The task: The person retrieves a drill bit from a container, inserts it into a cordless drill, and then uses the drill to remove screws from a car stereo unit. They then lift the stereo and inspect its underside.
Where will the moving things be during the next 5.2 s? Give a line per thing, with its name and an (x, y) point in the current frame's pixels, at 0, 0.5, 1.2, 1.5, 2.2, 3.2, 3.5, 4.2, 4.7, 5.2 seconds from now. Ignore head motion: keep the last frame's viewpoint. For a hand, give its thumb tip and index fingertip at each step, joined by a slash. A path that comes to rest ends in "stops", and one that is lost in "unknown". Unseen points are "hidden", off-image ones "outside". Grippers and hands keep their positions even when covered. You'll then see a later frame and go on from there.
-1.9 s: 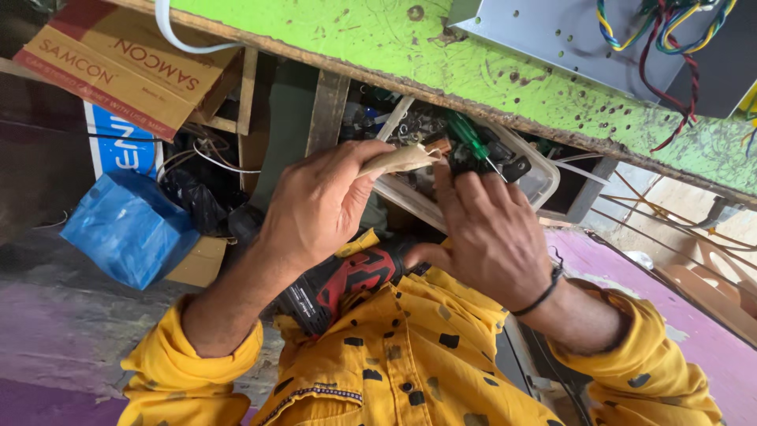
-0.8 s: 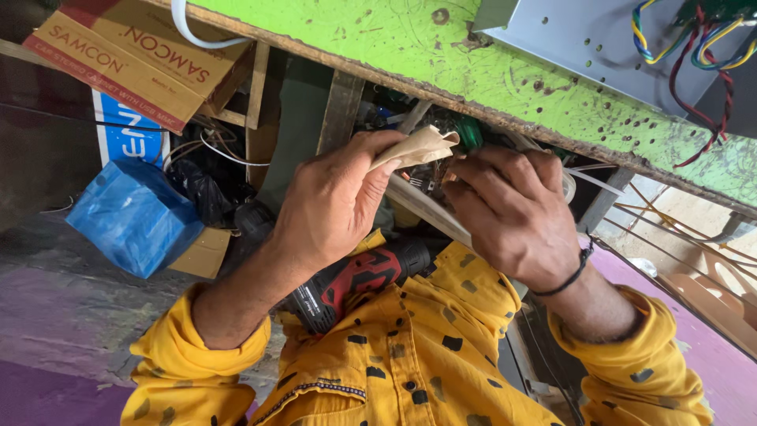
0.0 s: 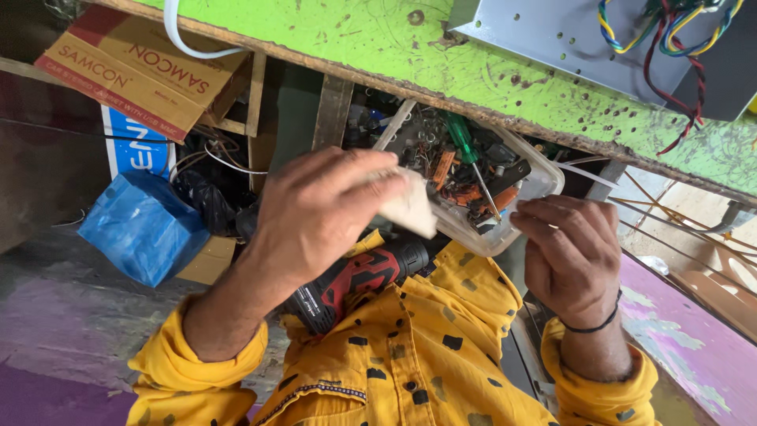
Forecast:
clear plastic container of small parts: (470, 175) (470, 175) (624, 309) (557, 285) (515, 274) stops
folded beige paper packet: (408, 201) (489, 187) (650, 323) (564, 288) (511, 281) (513, 279) (515, 281) (520, 281) (519, 280) (512, 281)
small green circuit board: hidden hidden hidden hidden hidden hidden (372, 123) (396, 138) (381, 129) (364, 119)
left hand: (390, 197)/(401, 178) (455, 204)/(462, 138) (326, 163)/(309, 120) (368, 158)/(354, 126) (412, 104)/(413, 95) (388, 148)/(371, 149) (465, 187)/(410, 140) (492, 214)/(447, 146) (455, 167)/(418, 143) (406, 210)/(374, 161)
right hand: (540, 228)/(523, 218) (482, 254)/(545, 202) (614, 378)/(755, 336) (530, 342)/(636, 334) (491, 328)/(560, 297) (494, 326)/(558, 294) (497, 328)/(562, 294) (499, 329)/(565, 294) (500, 331)/(561, 293) (494, 332)/(557, 293)

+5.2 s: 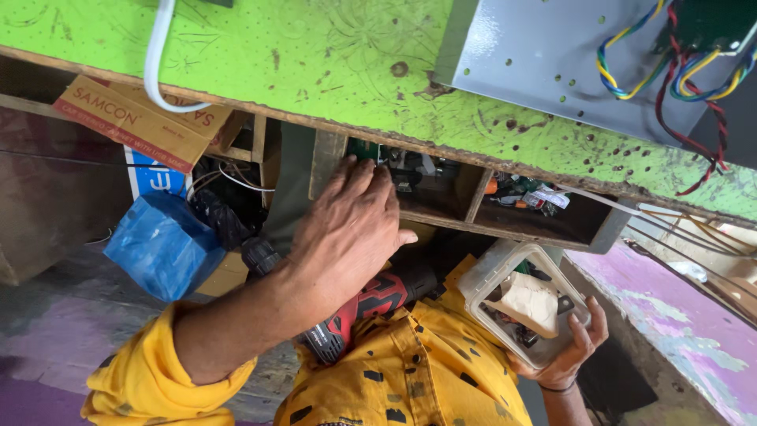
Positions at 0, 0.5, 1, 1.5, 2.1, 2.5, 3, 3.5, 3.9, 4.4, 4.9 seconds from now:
clear plastic container of small parts: (526, 304) (513, 305) (512, 306) (509, 308) (513, 316) (513, 318) (504, 306) (500, 307) (497, 309) (500, 316) (499, 316)
folded beige paper packet: (528, 303) (516, 302) (513, 302) (510, 305) (513, 305) (513, 307) (506, 303) (501, 303) (498, 304) (502, 312) (502, 310)
white cable loop: (597, 199) (597, 199) hidden hidden (610, 231) (608, 224) (580, 223) (582, 238) (565, 247) (559, 258) (559, 257)
left hand: (410, 238)/(378, 188) (426, 174)/(449, 153) (409, 177)/(403, 170) (479, 255)/(489, 216) (602, 261)/(569, 177) (596, 261)/(579, 180) (534, 229)/(525, 195) (521, 216)/(520, 217) (493, 233)/(474, 203) (495, 251)/(479, 243) (538, 277)/(507, 227)
right hand: (509, 356)/(576, 316) (501, 358)/(556, 314) (500, 354)/(551, 312) (498, 359)/(549, 316) (499, 359)/(549, 313) (500, 360)/(549, 315) (498, 360)/(544, 316) (495, 362)/(541, 316) (494, 367)/(538, 318) (499, 370)/(542, 323) (496, 362)/(545, 317)

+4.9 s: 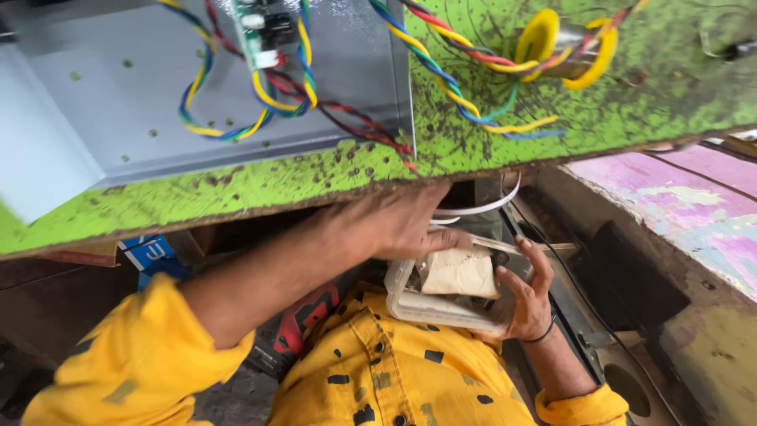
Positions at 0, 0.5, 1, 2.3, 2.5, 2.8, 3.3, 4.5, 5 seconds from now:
clear plastic container of small parts: (458, 280) (490, 313) (266, 319) (322, 317) (294, 313) (289, 281) (298, 281) hidden hidden
folded beige paper packet: (459, 273) (496, 311) (263, 328) (370, 164) (431, 235) (280, 336) (284, 332) hidden hidden
white cable loop: (479, 209) (436, 203) stops
left hand: (465, 237)/(436, 190) (394, 286)/(389, 186) (236, 381)/(257, 278) (282, 386)/(270, 297) (271, 389)/(259, 289) (301, 363)/(285, 286) (333, 359)/(300, 270) unknown
right hand: (469, 326)/(500, 268) (497, 375)/(554, 313) (325, 399)/(328, 392) (403, 196)/(402, 165) (448, 280)/(465, 259) (312, 345)/(295, 323) (269, 287)/(286, 264) (524, 188)/(534, 171) (615, 132)/(619, 135)

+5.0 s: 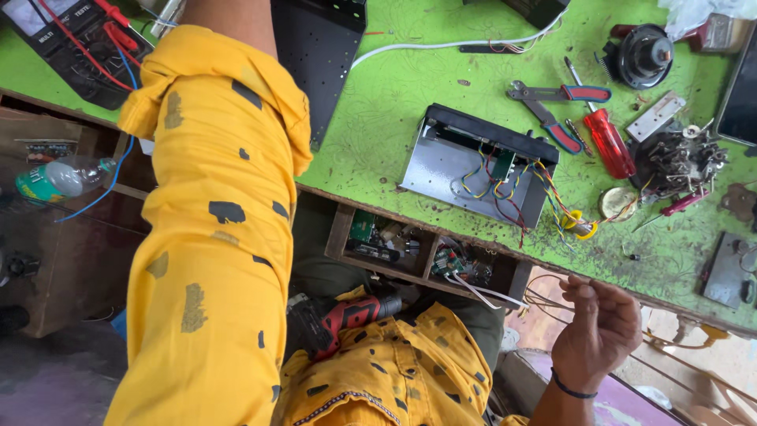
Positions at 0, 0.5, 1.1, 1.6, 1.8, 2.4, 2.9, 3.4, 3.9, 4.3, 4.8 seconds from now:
red and black cordless drill: (337, 317) (337, 317) (323, 320) (312, 329) (346, 348) (406, 370) (419, 366) (421, 371) (413, 361) (412, 361) (406, 354)
thin metal drill bit: hidden hidden hidden hidden hidden hidden (443, 350) (447, 355) (440, 349) (440, 336) (438, 322)
right hand: (588, 287)/(590, 290) (513, 290)/(522, 283) (356, 341)/(341, 296) (350, 347)/(334, 306) (383, 378)/(382, 330) (446, 333)/(456, 308) (473, 366)/(468, 355) (465, 359)/(473, 349) (452, 359)/(461, 348) (451, 347)/(457, 336) (444, 330)/(483, 288)

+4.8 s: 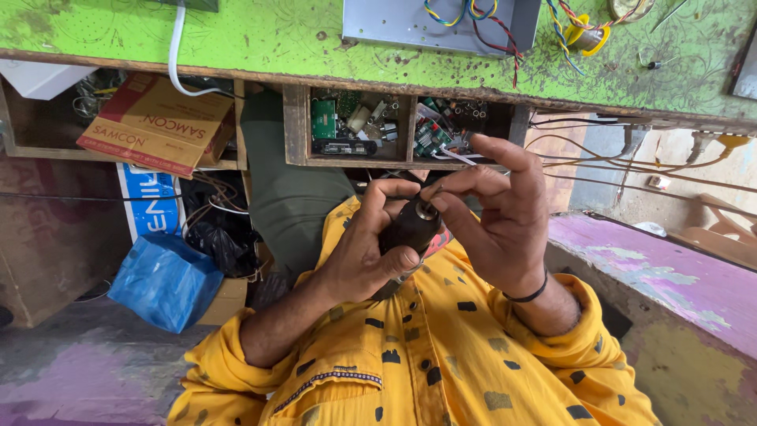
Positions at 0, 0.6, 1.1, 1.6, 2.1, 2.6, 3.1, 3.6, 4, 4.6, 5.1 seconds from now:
thin metal drill bit: (433, 195) (430, 196) (433, 200) (432, 201) (426, 195) (426, 199) (426, 199) (423, 198) (422, 195) (419, 187) (418, 176)
left hand: (410, 258)/(413, 188) (421, 259)/(409, 195) (408, 243)/(420, 207) (402, 239)/(410, 189) (390, 230)/(414, 189) (395, 231)/(414, 192) (391, 235)/(414, 192) (403, 247)/(416, 192) (397, 231)/(415, 195) (415, 238)/(415, 188) (410, 221)/(414, 181)
right hand: (442, 203)/(479, 140) (439, 203)/(469, 148) (441, 209)/(467, 150) (438, 210)/(464, 152) (439, 198)/(440, 172) (440, 200)/(436, 189) (440, 200)/(437, 190) (439, 200)/(433, 189) (438, 193)/(434, 180) (433, 188)/(431, 172) (432, 178)/(429, 161)

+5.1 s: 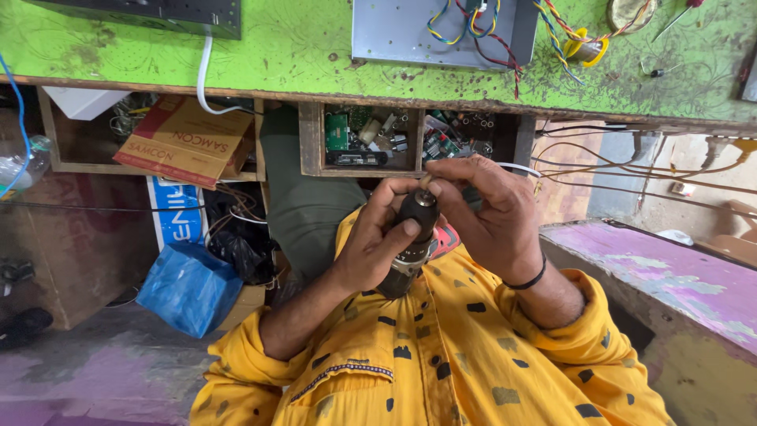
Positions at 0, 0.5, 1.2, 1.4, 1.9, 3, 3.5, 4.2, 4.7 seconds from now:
red and black cordless drill: (412, 239) (409, 238) (409, 237) (409, 238) (393, 230) (410, 237) (420, 237) (422, 232) (422, 230)
thin metal drill bit: (426, 183) (423, 174) (421, 169) (424, 163) (388, 154) (418, 183) (435, 207) (437, 202) (437, 199)
left hand: (419, 226)/(423, 188) (410, 218)/(418, 182) (414, 211)/(427, 180) (416, 211)/(427, 178) (407, 219)/(386, 143) (426, 228)/(429, 191) (451, 261)/(425, 207) (448, 245)/(434, 206) (443, 245)/(434, 201)
right hand: (439, 184)/(436, 168) (437, 177)/(432, 158) (431, 170)/(426, 151) (441, 158)/(433, 131) (426, 271)/(425, 200) (451, 235)/(448, 191) (437, 205)/(431, 201) (435, 203)/(435, 200) (435, 203)/(435, 196)

